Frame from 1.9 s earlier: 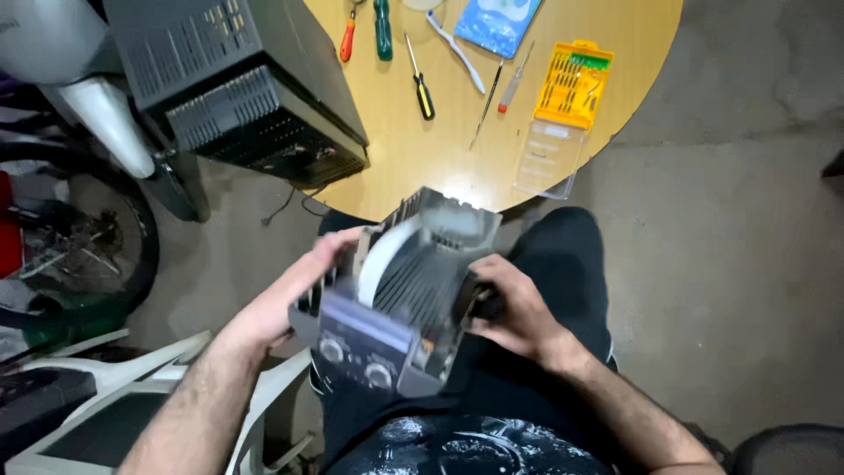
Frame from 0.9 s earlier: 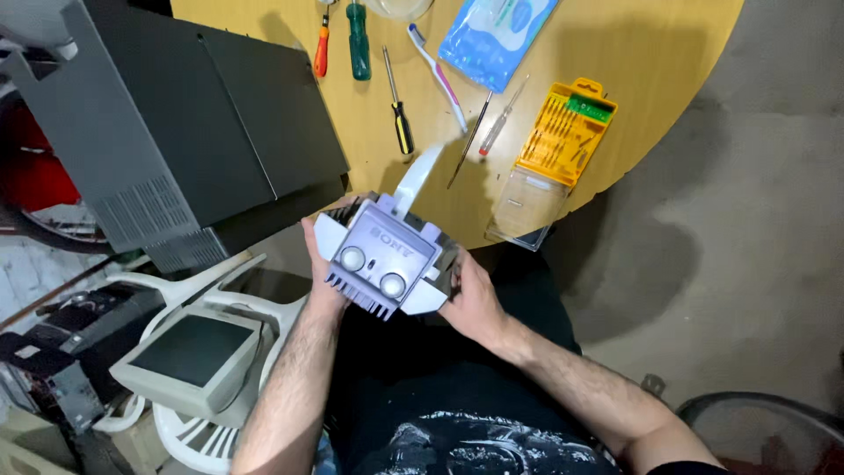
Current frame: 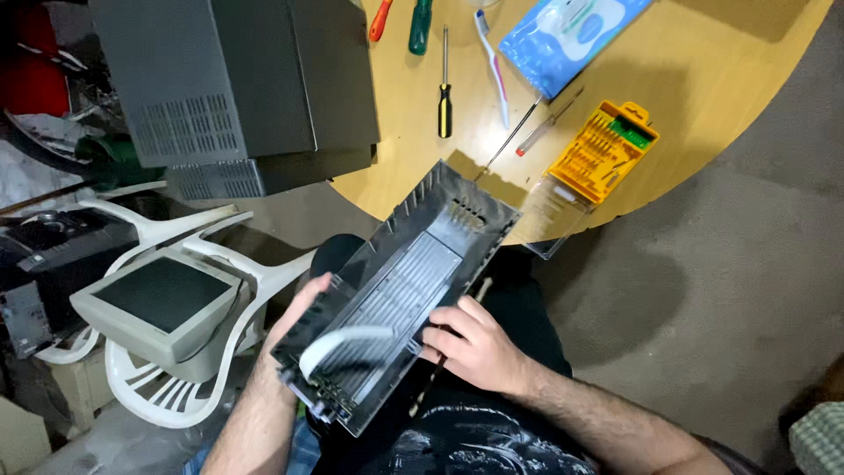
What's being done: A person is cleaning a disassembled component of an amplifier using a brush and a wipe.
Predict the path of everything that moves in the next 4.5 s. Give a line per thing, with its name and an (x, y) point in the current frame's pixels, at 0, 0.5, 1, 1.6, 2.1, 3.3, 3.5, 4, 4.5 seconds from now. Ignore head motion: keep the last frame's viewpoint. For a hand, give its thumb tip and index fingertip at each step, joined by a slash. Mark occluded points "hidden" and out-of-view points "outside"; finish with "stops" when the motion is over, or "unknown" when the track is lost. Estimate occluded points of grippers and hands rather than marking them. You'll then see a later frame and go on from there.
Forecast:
black plastic amplifier panel with ribbon cable: (396, 297) (406, 308) (381, 324) (397, 322) (411, 325) (432, 342) (439, 343) (422, 315) (422, 301)
thin black paintbrush: (450, 348) (441, 378) (422, 409) (420, 400) (411, 380) (516, 344) (524, 334) (529, 290) (542, 295)
left hand: (337, 273)/(362, 281) (354, 343)/(379, 307) (298, 395)/(306, 342) (335, 288)/(348, 243) (335, 359)/(332, 295) (317, 283)/(370, 270) (320, 287)/(369, 273) (338, 402)/(325, 310) (336, 358)/(316, 281)
right hand: (416, 344)/(426, 335) (416, 377)/(416, 363) (381, 422)/(378, 405) (390, 390)/(401, 387) (395, 360)/(389, 356) (534, 374)/(507, 334) (536, 355)/(513, 330) (508, 303)/(516, 295) (516, 294)/(525, 291)

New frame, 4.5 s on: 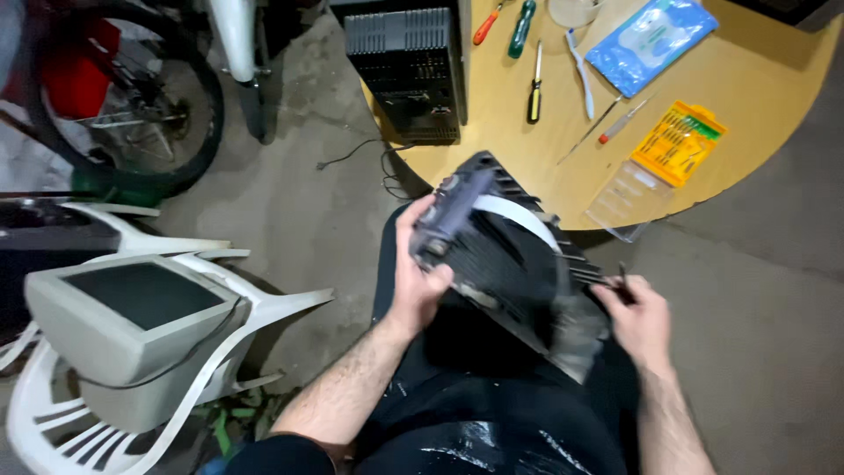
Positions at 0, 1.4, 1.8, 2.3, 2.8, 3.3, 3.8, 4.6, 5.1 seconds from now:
black plastic amplifier panel with ribbon cable: (514, 264) (489, 270) (503, 278) (479, 303) (500, 261) (530, 224) (557, 200) (576, 138) (514, 236)
thin black paintbrush: (625, 288) (619, 282) (652, 284) (587, 247) (546, 170) (556, 148) (563, 147) (574, 145) (574, 145)
crumpled white wipe: hidden hidden hidden hidden outside outside outside outside (650, 100)
left hand: (452, 271)/(424, 200) (381, 278)/(360, 242) (390, 289)/(408, 280) (398, 258)/(411, 258) (411, 240)/(438, 231) (456, 221)/(486, 193) (492, 193)/(513, 173) (511, 122)/(499, 130) (468, 221)/(484, 207)
right hand: (595, 288)/(604, 286) (596, 254)/(612, 259) (617, 267)/(625, 267) (566, 258)/(581, 251) (534, 182)/(525, 171) (570, 139)/(559, 137) (537, 77)/(537, 82) outside (669, 137)/(683, 129)

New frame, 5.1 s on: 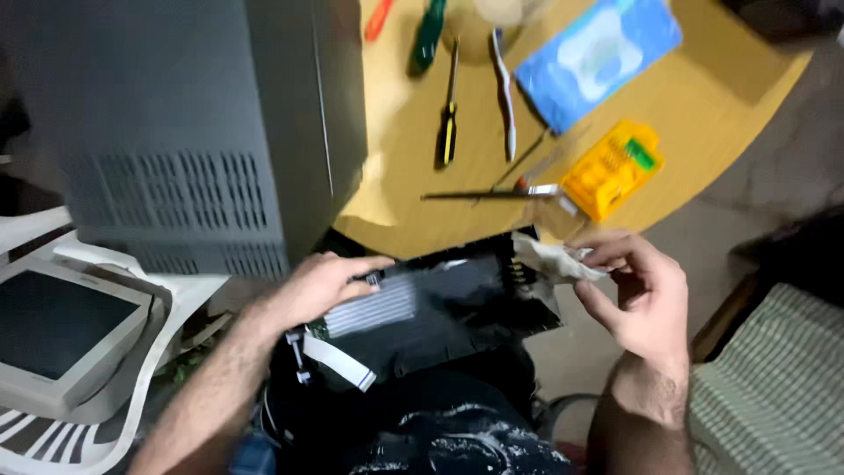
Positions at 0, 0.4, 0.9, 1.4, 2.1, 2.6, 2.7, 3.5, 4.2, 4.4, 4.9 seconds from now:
black plastic amplifier panel with ribbon cable: (422, 306) (376, 354) (392, 390) (401, 396) (398, 395) (399, 397) (399, 397) (399, 399) (401, 390) stops
crumpled white wipe: (557, 260) (511, 342) (422, 382) (432, 393) (445, 380) (437, 372) (448, 382) (453, 365) (460, 349) (462, 346) (461, 354)
left hand: (373, 295)/(392, 264) (338, 326)/(352, 316) (359, 368)/(382, 338) (354, 384)/(387, 345) (348, 392)/(380, 345) (350, 391)/(381, 347) (354, 386)/(381, 346) (358, 378)/(379, 347) (358, 367)/(383, 342) (358, 362)/(383, 340) (353, 361)/(382, 339)
right hand: (575, 269)/(589, 267) (542, 346)/(537, 339) (437, 378)/(433, 380) (442, 387)/(447, 396) (460, 378)/(464, 387) (451, 369)/(456, 377) (461, 372)/(462, 382) (472, 367)/(469, 372) (482, 349)/(482, 356) stops

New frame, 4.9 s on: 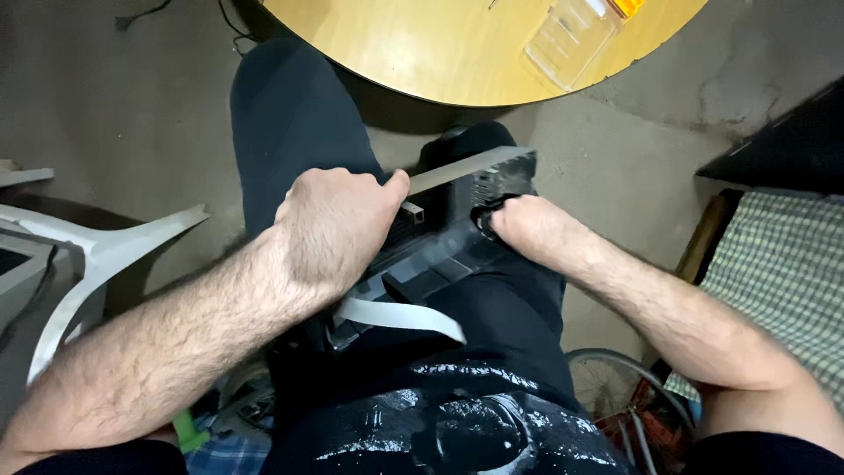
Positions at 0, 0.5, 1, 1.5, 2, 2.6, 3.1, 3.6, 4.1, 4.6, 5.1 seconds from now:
black plastic amplifier panel with ribbon cable: (425, 241) (398, 234) (389, 222) (382, 116) (446, 95) (514, 76) (501, 81) (493, 84) (514, 87) (506, 87) (504, 86)
crumpled white wipe: (485, 220) (594, 159) (474, 139) (484, 143) (542, 194) (465, 197) (452, 219) (449, 224) (517, 184) (466, 208) (452, 192)
left hand: (356, 214)/(392, 180) (317, 172)/(368, 171) (383, 178)/(376, 146) (260, 150)/(261, 82) (444, 133)/(360, 56) (467, 123)/(448, 54) (463, 121)/(440, 53) (462, 125)/(443, 105) (468, 119)/(464, 74) (470, 118)/(450, 50) (466, 120)/(450, 55)
right hand: (504, 224)/(510, 233) (599, 160)/(586, 143) (483, 141)/(486, 134) (486, 132)/(498, 136) (542, 191)/(547, 170) (486, 205)/(483, 205) (460, 230)/(452, 229) (458, 220)/(458, 229) (531, 194)/(525, 184) (480, 224)/(464, 219) (451, 207)/(456, 207)

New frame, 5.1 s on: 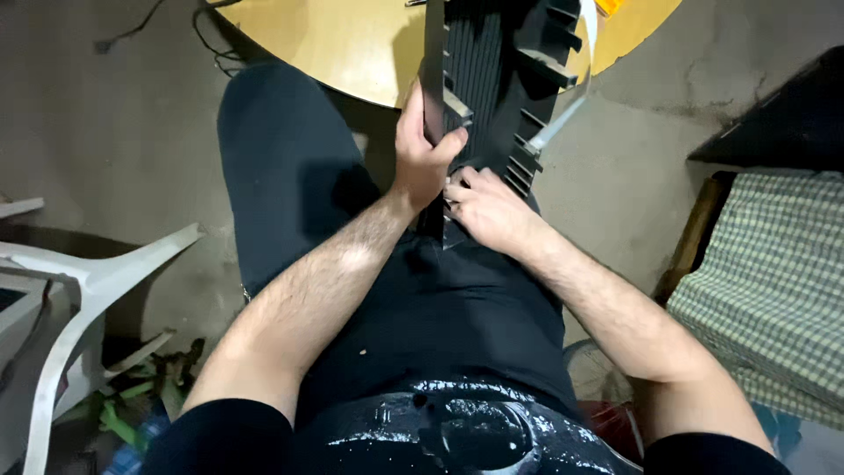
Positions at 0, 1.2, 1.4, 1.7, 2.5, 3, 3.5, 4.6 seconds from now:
black plastic amplifier panel with ribbon cable: (498, 92) (504, 92) (496, 90) (507, 95) (516, 91) (476, 95) (500, 136) (532, 144)
crumpled white wipe: (451, 198) (479, 187) (477, 189) (506, 207) (516, 189) (588, 191) (527, 122) (491, 229)
left hand: (462, 129)/(443, 64) (485, 146)/(454, 81) (484, 149)/(453, 85) (493, 153)/(465, 83) (500, 145)/(472, 80) (432, 70)/(448, 89) (522, 130)/(474, 94) (538, 153)/(499, 109)
right hand: (452, 214)/(456, 213) (503, 194)/(496, 176) (507, 193)/(497, 165) (538, 211)/(536, 196) (538, 211)/(527, 207) (592, 215)/(601, 187) (526, 155)/(518, 143) (512, 243)/(511, 239)

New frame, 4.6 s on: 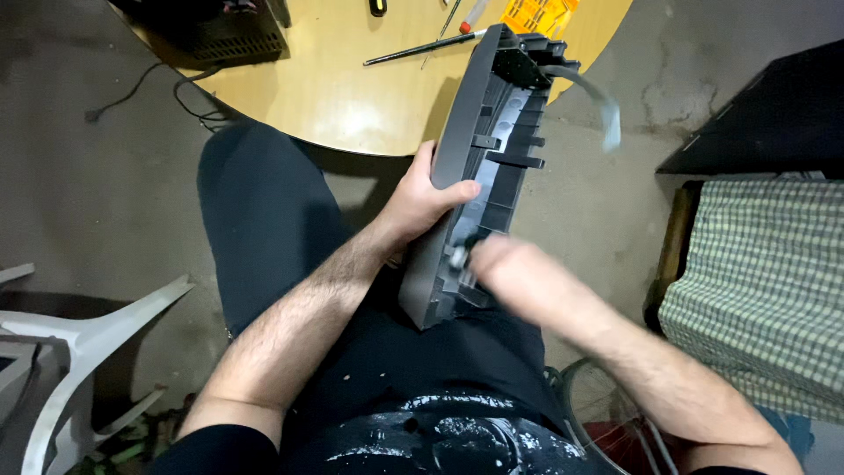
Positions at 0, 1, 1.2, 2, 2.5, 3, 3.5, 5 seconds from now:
black plastic amplifier panel with ribbon cable: (485, 178) (444, 179) (451, 177) (455, 182) (460, 189) (448, 184) (438, 184) (424, 189)
crumpled white wipe: (460, 257) (539, 268) (581, 227) (449, 177) (432, 143) (462, 192) (502, 258) (409, 117)
left hand: (488, 186)/(454, 149) (392, 162)/(419, 160) (397, 160)/(436, 163) (408, 176)/(403, 129) (408, 178)/(404, 131) (404, 177)/(399, 138) (391, 171)/(392, 130) (371, 181)/(350, 121)
right hand: (481, 269)/(480, 266) (548, 283)/(545, 271) (577, 246)/(576, 241) (460, 196)/(455, 191) (431, 160)/(441, 162) (419, 194)/(430, 200) (511, 259)/(487, 224) (425, 145)/(409, 108)

